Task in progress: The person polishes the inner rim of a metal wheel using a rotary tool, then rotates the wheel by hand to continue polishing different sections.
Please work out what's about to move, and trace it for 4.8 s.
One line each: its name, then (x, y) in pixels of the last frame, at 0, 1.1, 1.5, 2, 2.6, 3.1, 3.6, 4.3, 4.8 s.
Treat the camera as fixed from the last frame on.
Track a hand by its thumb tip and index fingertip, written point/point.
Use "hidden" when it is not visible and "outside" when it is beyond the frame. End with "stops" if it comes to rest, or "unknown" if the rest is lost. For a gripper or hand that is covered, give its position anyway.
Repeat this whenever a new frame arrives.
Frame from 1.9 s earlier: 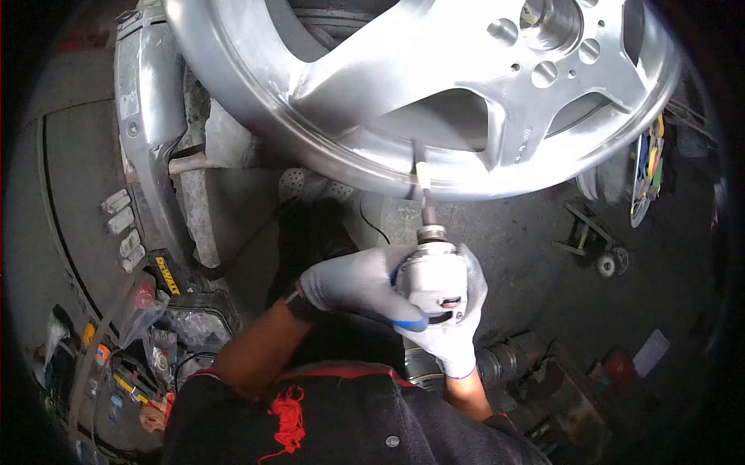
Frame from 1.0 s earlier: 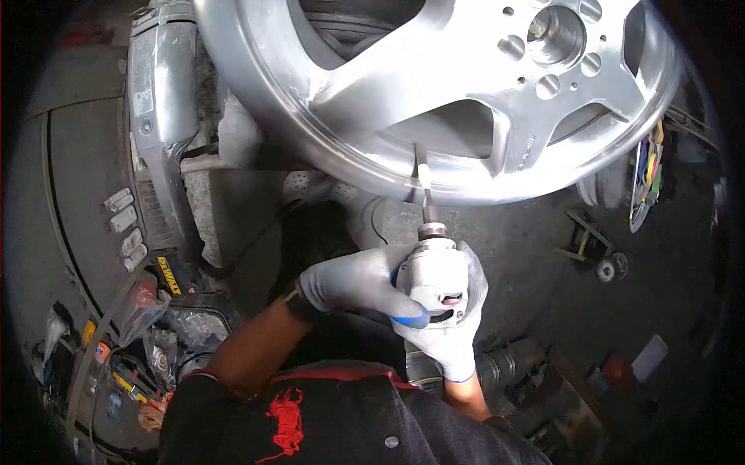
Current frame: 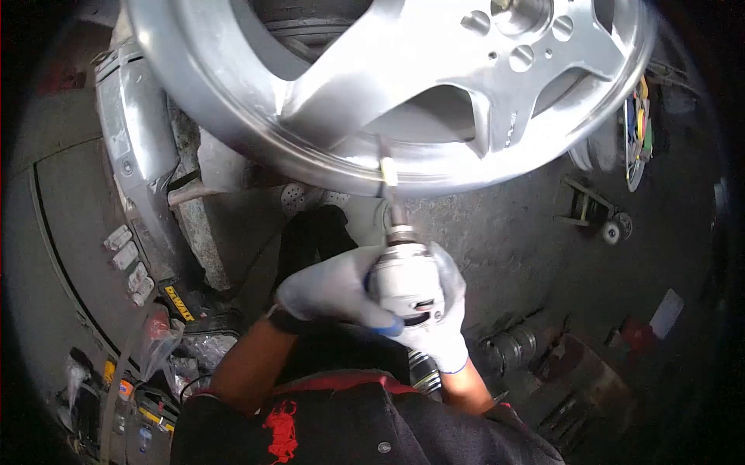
silver angle grinder with narrow sanding bit: (406, 272) (412, 258) (463, 256) (409, 271) (456, 268) (359, 281) (439, 279) (350, 301) (443, 282)
left hand: (398, 329)/(430, 272) (417, 327)/(432, 256) (463, 306)/(473, 250) (402, 323)/(426, 269) (440, 311)/(461, 259) (359, 323)/(372, 275) (439, 309)/(464, 280) (356, 345)/(379, 282) (426, 318)/(449, 277)
right hand: (375, 318)/(433, 250) (396, 304)/(425, 234) (430, 293)/(474, 238) (397, 301)/(424, 246) (437, 293)/(479, 249) (384, 302)/(401, 258) (430, 299)/(468, 261) (365, 312)/(374, 278) (438, 300)/(474, 267)

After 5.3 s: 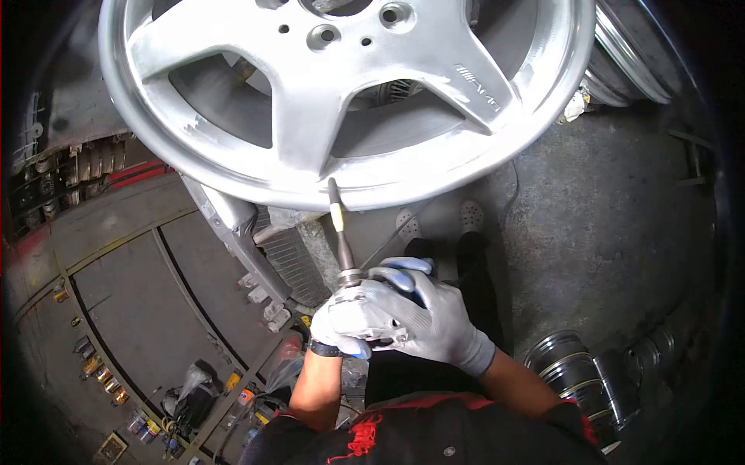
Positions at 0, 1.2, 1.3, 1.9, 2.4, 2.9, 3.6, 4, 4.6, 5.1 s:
silver angle grinder with narrow sanding bit: (359, 309) (374, 305) (404, 301) (428, 297) (461, 286) (459, 285) (513, 268) (436, 287) (511, 267) (498, 274)
left hand: (371, 330)/(392, 306) (378, 349)/(410, 302) (411, 332)/(437, 293) (440, 336)/(471, 289) (472, 330)/(493, 278) (486, 309)/(503, 267) (501, 315)/(529, 274) (445, 321)/(462, 284) (501, 318)/(528, 268) (501, 320)/(521, 267)
right hand: (385, 329)/(367, 284) (397, 330)/(384, 282) (422, 328)/(416, 276) (438, 317)/(446, 264) (461, 321)/(479, 258) (464, 312)/(482, 249) (498, 300)/(526, 241) (442, 310)/(441, 256) (494, 300)/(515, 240) (490, 301)/(513, 241)

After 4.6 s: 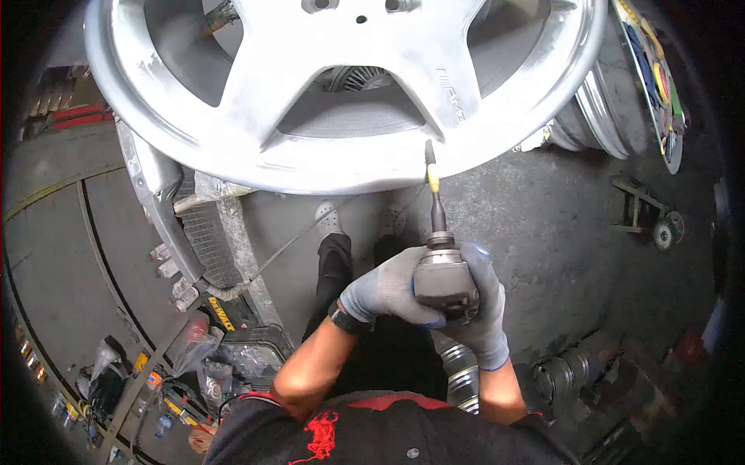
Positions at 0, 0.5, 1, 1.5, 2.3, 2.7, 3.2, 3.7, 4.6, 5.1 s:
silver angle grinder with narrow sanding bit: (443, 277) (429, 282) (453, 273) (393, 284) (295, 294) (417, 280) (321, 288) (435, 272) (430, 270) (312, 279)
left hand: (429, 326)/(459, 280) (427, 327)/(452, 278) (440, 319)/(467, 271) (396, 332)/(419, 272) (326, 324)/(336, 278) (398, 330)/(437, 277) (347, 318)/(358, 283) (418, 318)/(454, 263) (420, 313)/(452, 265) (348, 309)/(358, 280)
right hand: (420, 306)/(454, 252) (417, 307)/(452, 253) (430, 299)/(461, 248) (389, 311)/(403, 260) (308, 310)/(300, 267) (402, 301)/(419, 257) (334, 310)/(332, 257) (421, 302)/(441, 247) (411, 302)/(441, 245) (326, 311)/(326, 245)

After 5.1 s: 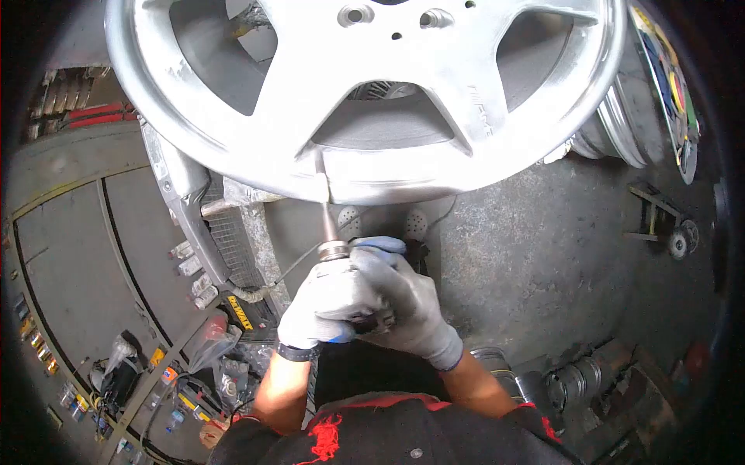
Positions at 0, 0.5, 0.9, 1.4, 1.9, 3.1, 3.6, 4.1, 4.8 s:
silver angle grinder with narrow sanding bit: (342, 286) (440, 272) (349, 282) (439, 267) (391, 264) (414, 255) (354, 257) (380, 254) (365, 255)
left hand: (375, 315)/(386, 287) (438, 313)/(467, 264) (371, 323)/(384, 288) (439, 313)/(463, 268) (401, 314)/(423, 271) (410, 299)/(429, 253) (346, 309)/(371, 266) (382, 295)/(399, 258) (363, 297)/(373, 269)
right hand: (354, 317)/(360, 254) (421, 306)/(454, 245) (354, 320)/(368, 246) (415, 309)/(455, 242) (379, 314)/(403, 237) (387, 295)/(413, 243) (345, 310)/(373, 231) (359, 300)/(403, 226) (343, 303)/(382, 226)

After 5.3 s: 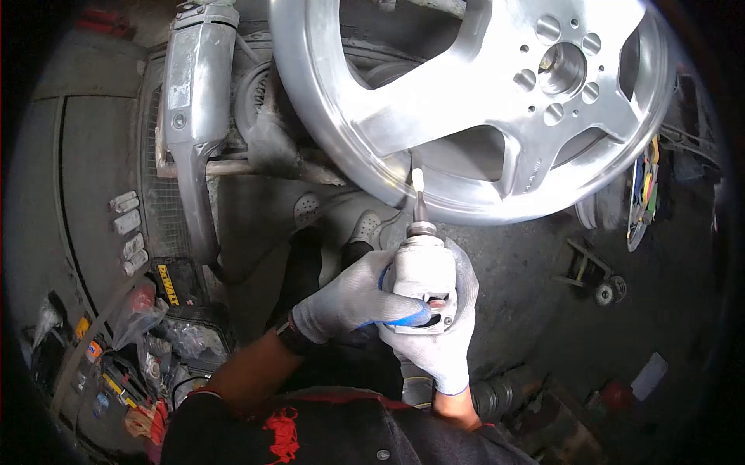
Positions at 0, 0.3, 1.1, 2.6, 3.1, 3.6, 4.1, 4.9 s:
silver angle grinder with narrow sanding bit: (424, 267) (401, 269) (420, 261) (386, 272) (403, 279) (316, 287) (305, 299) (313, 284)
left hand: (426, 311)/(439, 272) (409, 318)/(423, 264) (425, 302)/(430, 248) (388, 326)/(404, 261) (398, 309)/(416, 274) (338, 291)/(350, 285) (328, 272)/(329, 282) (345, 271)/(349, 275)
right hand: (378, 305)/(435, 242) (359, 317)/(422, 249) (376, 311)/(436, 240) (353, 310)/(411, 250) (365, 307)/(432, 259) (313, 311)/(368, 266) (325, 317)/(351, 283) (330, 319)/(357, 272)

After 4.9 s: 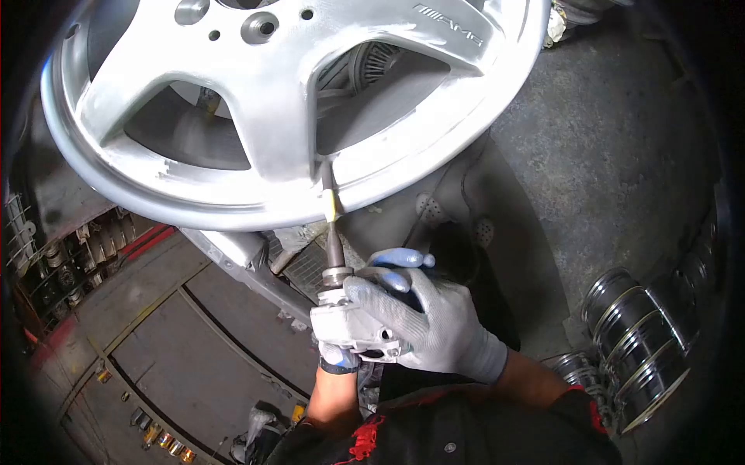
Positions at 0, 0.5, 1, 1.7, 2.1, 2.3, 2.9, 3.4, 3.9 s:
silver angle grinder with narrow sanding bit: (345, 315) (368, 300) (380, 302) (368, 306) (380, 292) (351, 309) (374, 293) (350, 299) (360, 288)
left hand: (384, 283)/(397, 281) (390, 282)/(401, 278) (403, 283)/(413, 277) (387, 295)/(397, 286) unknown
right hand: (380, 336)/(361, 290) (397, 326)/(383, 272) (402, 321)/(380, 281) (393, 329)/(368, 276) (400, 322)/(390, 261) (386, 330)/(364, 272) (396, 322)/(382, 258) (387, 326)/(366, 261) (384, 325)/(367, 249)

